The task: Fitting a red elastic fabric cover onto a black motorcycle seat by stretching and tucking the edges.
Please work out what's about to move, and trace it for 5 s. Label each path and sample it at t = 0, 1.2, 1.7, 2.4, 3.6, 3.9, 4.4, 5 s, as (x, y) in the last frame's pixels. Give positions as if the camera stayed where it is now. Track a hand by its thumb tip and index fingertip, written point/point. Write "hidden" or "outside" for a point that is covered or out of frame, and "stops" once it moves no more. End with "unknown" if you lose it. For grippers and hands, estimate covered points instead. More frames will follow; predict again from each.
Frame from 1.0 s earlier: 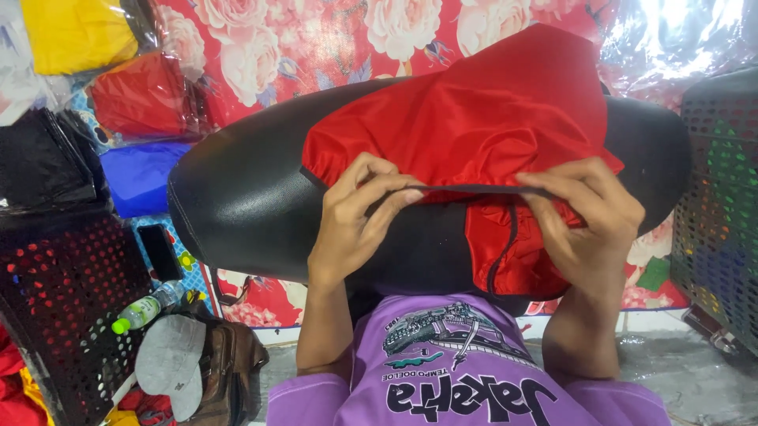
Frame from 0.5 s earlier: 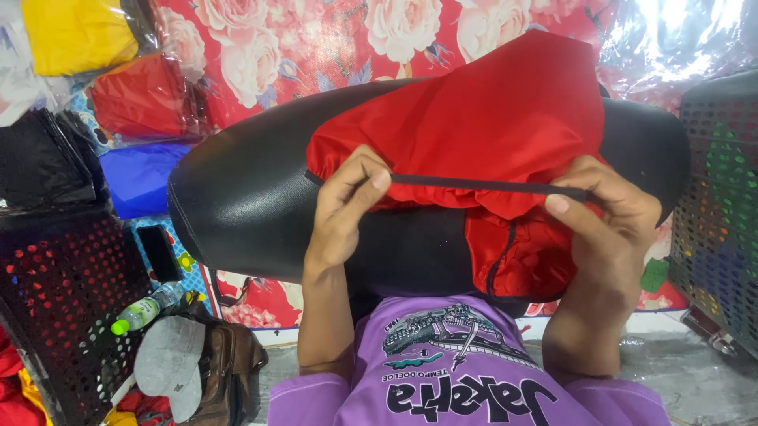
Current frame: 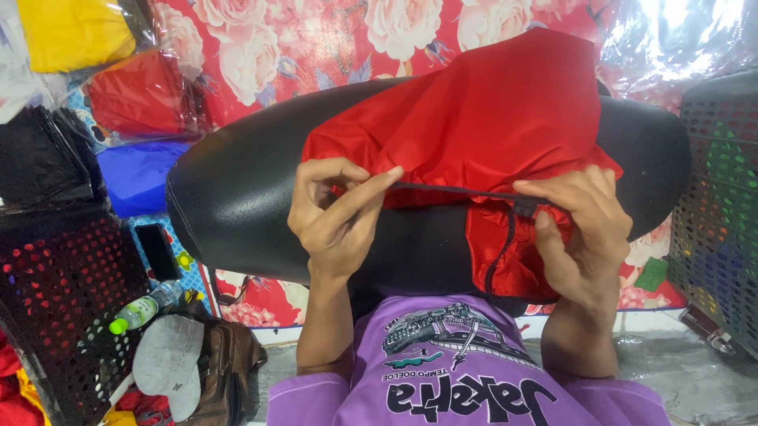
red elastic fabric seat cover: (483, 142) (481, 145) (483, 147) (480, 161) (462, 163) (457, 154) (455, 145) (456, 142)
left hand: (387, 179)/(391, 173) (497, 236)/(476, 207) (504, 221)/(504, 203) (408, 220)/(402, 215) (419, 214)/(414, 224) (426, 219)/(432, 208) (409, 195)/(417, 196) (453, 192)/(451, 203)
right hand: (532, 226)/(520, 188) (535, 202)/(543, 224) (521, 205)/(535, 215) (641, 211)/(641, 224) (539, 245)/(542, 250) (550, 227)/(543, 227) (555, 205)/(563, 220) (528, 202)/(536, 225)

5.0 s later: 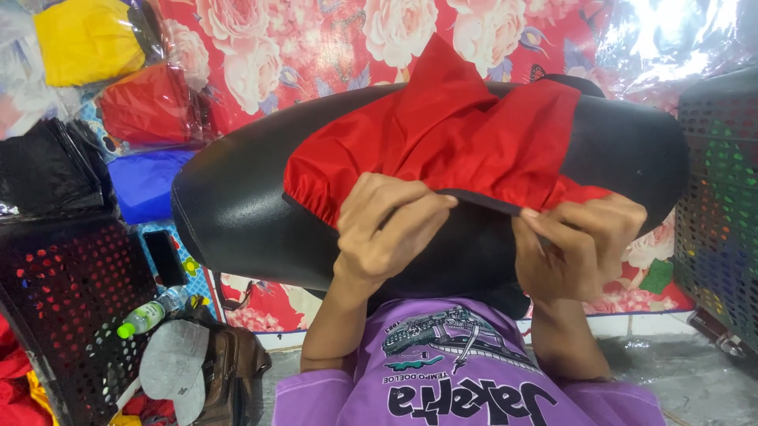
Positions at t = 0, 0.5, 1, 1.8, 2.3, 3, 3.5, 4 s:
red elastic fabric seat cover: (450, 142) (435, 137) (433, 138) (426, 142) (423, 143) stops
left hand: (448, 191)/(445, 202) (389, 184)/(378, 182) (425, 200)/(409, 191) (387, 182)/(379, 190) (404, 191)/(402, 193) (401, 204)/(407, 198) (391, 159)/(386, 173) (431, 188)/(439, 190)
right hand: (524, 201)/(531, 223) (505, 181)/(515, 175) (531, 196)/(532, 207) (566, 181)/(558, 202) (492, 207)/(492, 207) (515, 206)/(535, 222) (471, 204)/(471, 221) (490, 204)/(496, 224)

